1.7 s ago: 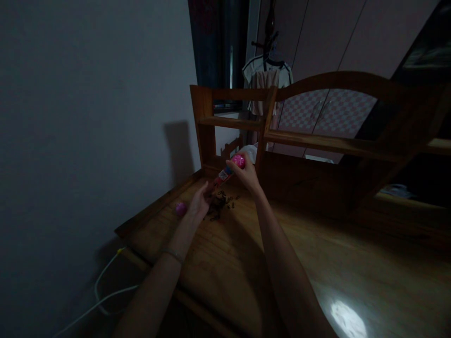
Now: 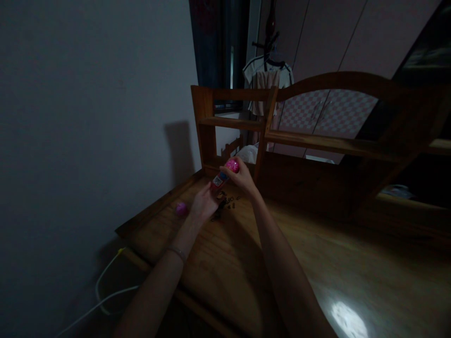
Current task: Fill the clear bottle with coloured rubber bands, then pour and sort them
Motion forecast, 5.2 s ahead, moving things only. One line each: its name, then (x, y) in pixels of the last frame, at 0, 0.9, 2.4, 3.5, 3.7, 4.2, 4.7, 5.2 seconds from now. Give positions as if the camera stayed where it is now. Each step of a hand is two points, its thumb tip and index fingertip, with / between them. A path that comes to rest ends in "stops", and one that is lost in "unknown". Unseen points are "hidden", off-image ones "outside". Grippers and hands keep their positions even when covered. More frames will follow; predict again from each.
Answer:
left hand: (212, 183)/(219, 181) (216, 191)/(216, 188) (216, 185)/(217, 182) (215, 188)/(216, 189) (218, 192)/(215, 189) (216, 191)/(215, 185) (210, 179)/(219, 180) (207, 179)/(216, 179)

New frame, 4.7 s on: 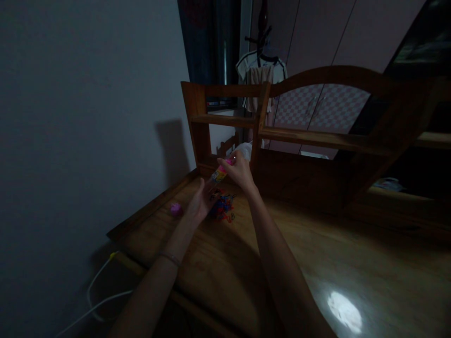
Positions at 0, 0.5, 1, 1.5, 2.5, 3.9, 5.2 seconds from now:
clear plastic bottle: (223, 169) (215, 172) (222, 168) (224, 167) (212, 174) (221, 166) (207, 169)
right hand: (220, 159)/(229, 160) (211, 166)/(218, 165) (216, 159)/(225, 157) (217, 163)/(224, 155) (209, 167)/(215, 165) (212, 165)/(219, 155) (202, 170)/(204, 156)

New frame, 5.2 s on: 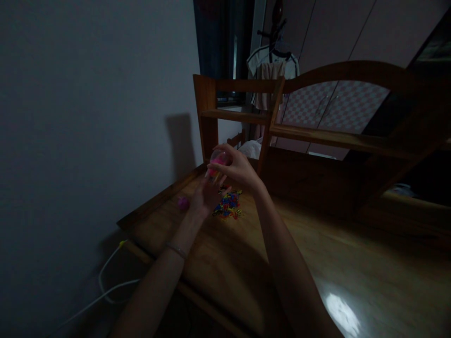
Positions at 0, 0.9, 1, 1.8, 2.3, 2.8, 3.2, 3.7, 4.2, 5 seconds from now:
clear plastic bottle: (217, 164) (230, 161) (229, 162) (216, 166) (222, 164) (229, 161) (229, 162) (233, 160) (246, 153) (256, 193)
purple bottle cap: (183, 203) (183, 203) (183, 203) (183, 203) (183, 203) (183, 203) (183, 203) (183, 203) (183, 203) (198, 224)
left hand: (209, 175)/(212, 171) (217, 182)/(219, 180) (213, 178)/(217, 177) (205, 173)/(213, 170) (215, 178)/(219, 179) (219, 184)/(220, 181) (219, 183)/(219, 181) (222, 185)/(219, 181) (212, 179)/(214, 187) unknown
right hand: (212, 165)/(214, 151) (224, 157)/(229, 144) (227, 153)/(232, 146) (210, 165)/(214, 154) (216, 164)/(220, 148) (224, 156)/(228, 143) (221, 161)/(224, 147) (226, 156)/(230, 144) (243, 145)/(251, 132) (254, 193)/(261, 184)

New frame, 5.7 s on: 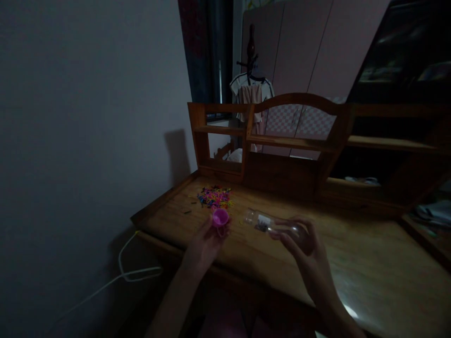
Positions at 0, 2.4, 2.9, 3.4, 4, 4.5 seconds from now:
clear plastic bottle: (278, 228) (247, 281) (238, 289) (241, 284) (248, 281) (172, 225)
purple bottle cap: (221, 220) (231, 252) (223, 249) (222, 253) (239, 250) (172, 213)
left hand: (213, 217)/(219, 215) (244, 252)/(241, 252) (234, 243)/(228, 258) (236, 242)/(230, 252) (254, 248)/(250, 243) (184, 214)/(173, 209)

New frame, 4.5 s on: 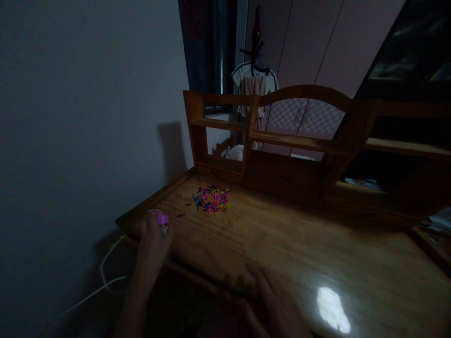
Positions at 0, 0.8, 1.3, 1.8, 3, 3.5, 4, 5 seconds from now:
clear plastic bottle: (161, 232) (174, 207) (166, 205) stops
purple bottle cap: (162, 219) (181, 198) (183, 196) (186, 199) (172, 195) stops
left hand: (175, 220)/(164, 213) (195, 218)/(194, 206) (191, 217)/(188, 210) (184, 205)/(182, 197) (190, 190)/(192, 191) (199, 183)/(205, 185) (202, 199)/(200, 200) unknown
right hand: (247, 301)/(246, 264) (227, 215)/(222, 211) (241, 225)/(239, 220) (225, 203)/(221, 201) (237, 201)/(232, 201) (237, 200)/(232, 201) (229, 201)/(225, 204) (238, 196)/(232, 200)

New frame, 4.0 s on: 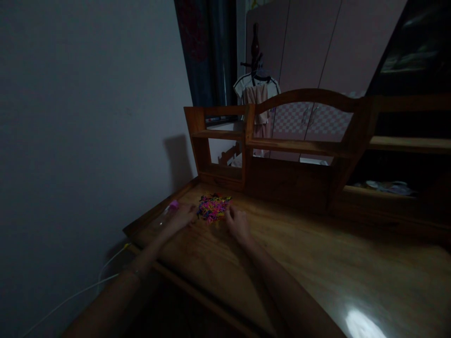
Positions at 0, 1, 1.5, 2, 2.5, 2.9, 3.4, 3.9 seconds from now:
right hand: (227, 210)/(224, 213) (236, 204)/(230, 208) (238, 204)/(233, 209) stops

